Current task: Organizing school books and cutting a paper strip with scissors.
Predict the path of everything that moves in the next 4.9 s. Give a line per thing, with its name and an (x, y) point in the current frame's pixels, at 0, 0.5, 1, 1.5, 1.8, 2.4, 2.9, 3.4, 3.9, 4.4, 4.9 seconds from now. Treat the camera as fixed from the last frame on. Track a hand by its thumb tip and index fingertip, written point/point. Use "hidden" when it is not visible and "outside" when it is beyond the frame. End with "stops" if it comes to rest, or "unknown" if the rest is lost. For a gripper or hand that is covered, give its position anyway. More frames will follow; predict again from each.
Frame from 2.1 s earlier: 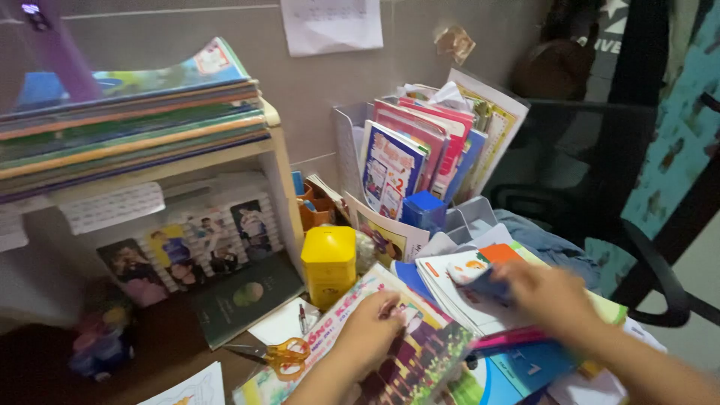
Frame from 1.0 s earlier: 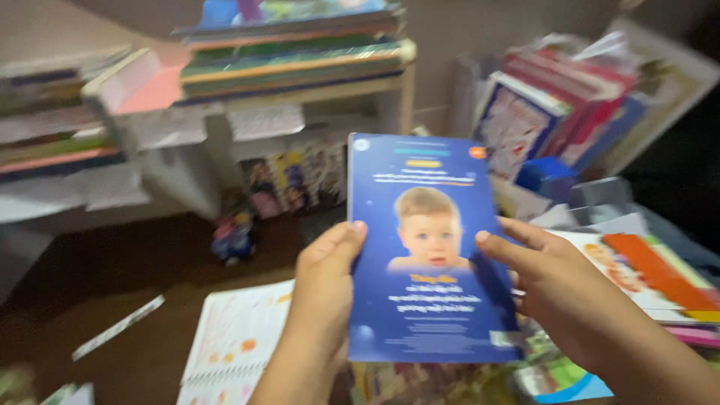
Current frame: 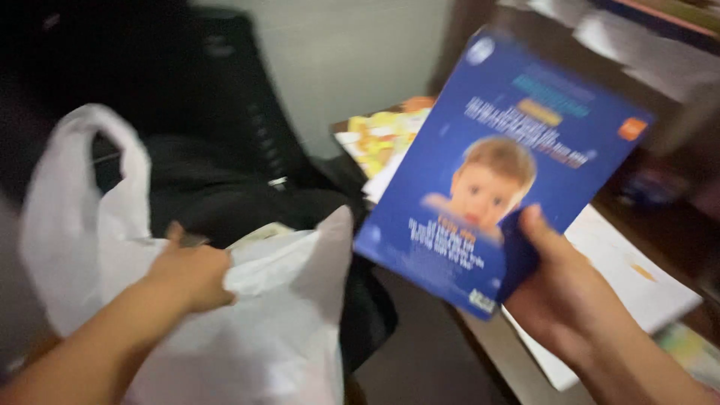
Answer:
blue booklet with baby picture: (501, 174) (239, 324) (251, 335) (217, 335) (265, 302) hidden hidden hidden hidden hidden hidden
white plastic bag: (214, 304) (151, 346) (198, 343) (185, 340) (218, 295) hidden hidden hidden hidden hidden hidden
left hand: (226, 298)/(215, 279) outside/(242, 390) outside/(277, 401) (161, 388)/(61, 296) (229, 356)/(184, 251) outside unknown
right hand: (529, 213)/(495, 204) (281, 302)/(266, 309) (281, 306)/(272, 306) (257, 346)/(217, 301) (344, 248)/(327, 223) outside unknown

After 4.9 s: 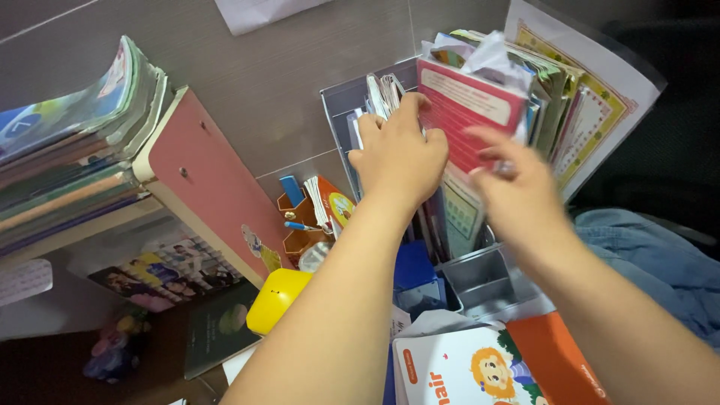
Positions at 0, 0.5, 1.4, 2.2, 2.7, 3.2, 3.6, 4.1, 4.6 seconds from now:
green Bingo workbook: hidden (545, 82) (523, 90) (549, 61) (549, 130) (550, 198) (551, 251) (551, 259) (538, 293)
pale green booklet with ornate border: hidden hidden (501, 114) (501, 114) (501, 114) (501, 114) (476, 80) (474, 90) (460, 86)
left hand: (428, 135)/(425, 110) (429, 138)/(430, 124) (443, 141)/(459, 111) (435, 145)/(456, 116) (432, 139)/(450, 123) (429, 141)/(447, 113) (432, 137)/(448, 108) (430, 138)/(450, 107) (435, 137)/(446, 114)
right hand: (474, 185)/(465, 130) (571, 109)/(576, 76) (542, 124)/(559, 83) outside unknown

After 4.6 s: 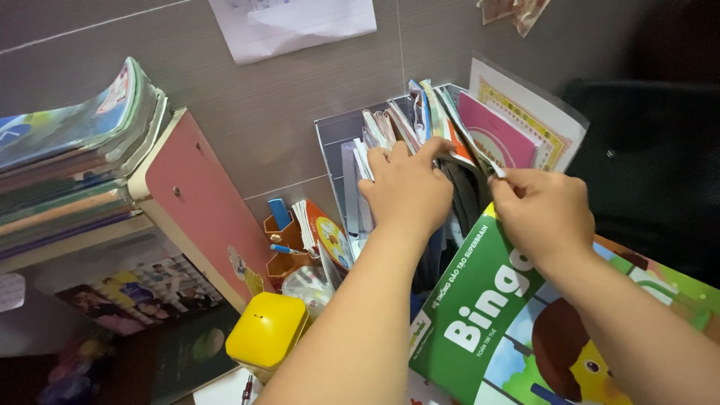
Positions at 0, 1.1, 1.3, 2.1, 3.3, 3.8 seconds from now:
green Bingo workbook: (529, 332) outside outside (442, 375) (404, 373) (406, 379)
pale green booklet with ornate border: (470, 141) hidden hidden outside hidden hidden
pink-red book with white label: hidden hidden hidden (466, 164) (426, 164) (425, 166)
blue book with picture grid: hidden hidden hidden (520, 202) (459, 216) (458, 217)
left hand: (434, 173)/(444, 151) (468, 315)/(442, 184) (392, 360)/(401, 299) (289, 393)/(318, 382) (349, 403)/(347, 382) outside/(346, 383)
right hand: (502, 182)/(501, 178) outside (711, 220)/(660, 247) (546, 228)/(541, 228) (484, 254)/(474, 214) (487, 241)/(470, 210)

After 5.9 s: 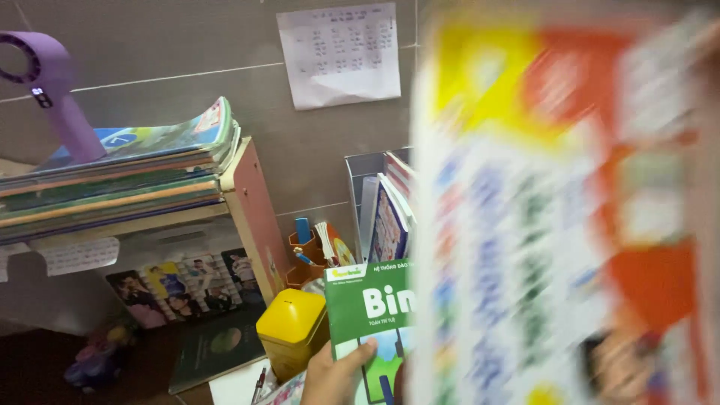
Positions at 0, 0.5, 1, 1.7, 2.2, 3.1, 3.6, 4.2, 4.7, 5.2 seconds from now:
orange and yellow Vietnamese spelling workbook: hidden (427, 338) (427, 320) stops
blue Tiếng Việt 1 textbook: hidden hidden hidden hidden (509, 175) (509, 175) (501, 177) (503, 182) (490, 169) (479, 163)
pink-red book with white label: hidden (465, 187) (465, 187) (454, 187) (452, 187) (452, 184) (456, 186) (456, 186) (456, 186) (447, 181)
blue book with picture grid: hidden (500, 214) (500, 214) (477, 212) (476, 213) (474, 213) (484, 212) (484, 212) (487, 213) (474, 213)
left hand: (372, 345)/(370, 335) (338, 314)/(384, 328) (375, 336)/(373, 341) (375, 339)/(375, 339) stops

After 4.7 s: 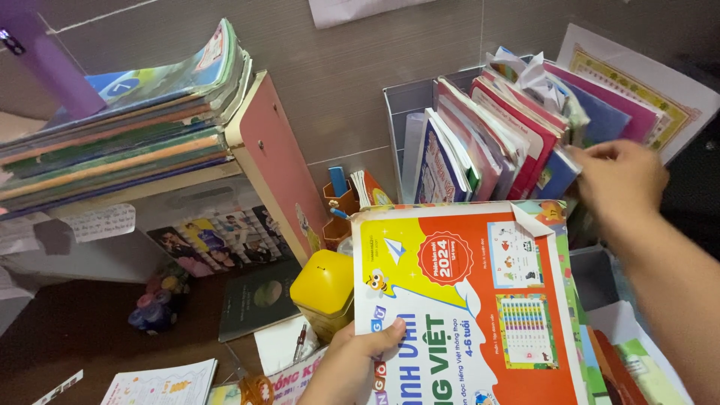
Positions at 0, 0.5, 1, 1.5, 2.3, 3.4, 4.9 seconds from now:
orange and yellow Vietnamese spelling workbook: (464, 309) (464, 307) (462, 306) (461, 303) (454, 308) (438, 317) hidden
blue Tiếng Việt 1 textbook: (571, 113) (556, 105) (548, 119) (565, 130) (578, 128) outside (448, 316)
pink-red book with white label: (520, 137) (506, 131) (504, 134) (508, 128) (510, 131) (510, 131) (527, 131)
blue book with picture grid: (557, 174) (538, 174) (535, 176) (541, 169) (562, 180) stops
left hand: (396, 331)/(399, 326) (396, 330)/(399, 325) (392, 329)/(397, 324) (392, 327)/(394, 320) (389, 333)/(391, 329) (374, 328)/(384, 327) (398, 340)/(393, 335)
right hand: (577, 154)/(587, 163) (548, 147)/(569, 156) (545, 163)/(555, 147) (549, 180)/(554, 176) (577, 180)/(591, 161) outside (465, 203)/(444, 179)

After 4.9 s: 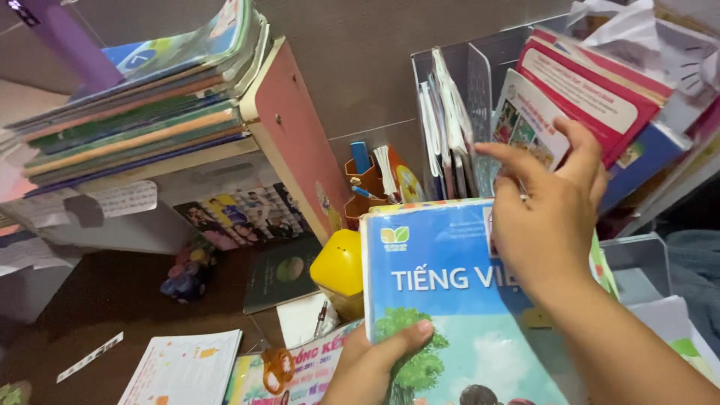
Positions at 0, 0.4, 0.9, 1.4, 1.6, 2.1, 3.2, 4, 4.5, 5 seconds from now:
blue Tiếng Việt 1 textbook: (478, 309) (481, 307) (485, 307) (487, 304) (489, 306) (492, 306) (488, 305) (490, 306) stops
pink-red book with white label: (585, 101) (599, 104) (531, 107) (520, 125) (510, 121) (521, 124) (525, 113) (515, 117) (521, 117) (535, 115)
blue book with picture grid: (639, 163) (668, 140) (607, 104) (533, 144) hidden hidden (537, 147) (537, 151) (544, 152) (561, 155)
yellow sticker book: hidden hidden (607, 76) (607, 76) (602, 96) (605, 98) (576, 113) (566, 115) (571, 117) hidden
right hand: (503, 185)/(480, 158) (590, 183)/(680, 136) (574, 161)/(716, 130) (560, 168)/(543, 153) (548, 184)/(526, 162) (558, 177)/(623, 130) (526, 174)/(545, 150) (522, 174)/(530, 157) (529, 171)/(535, 157) (586, 142)/(559, 176)

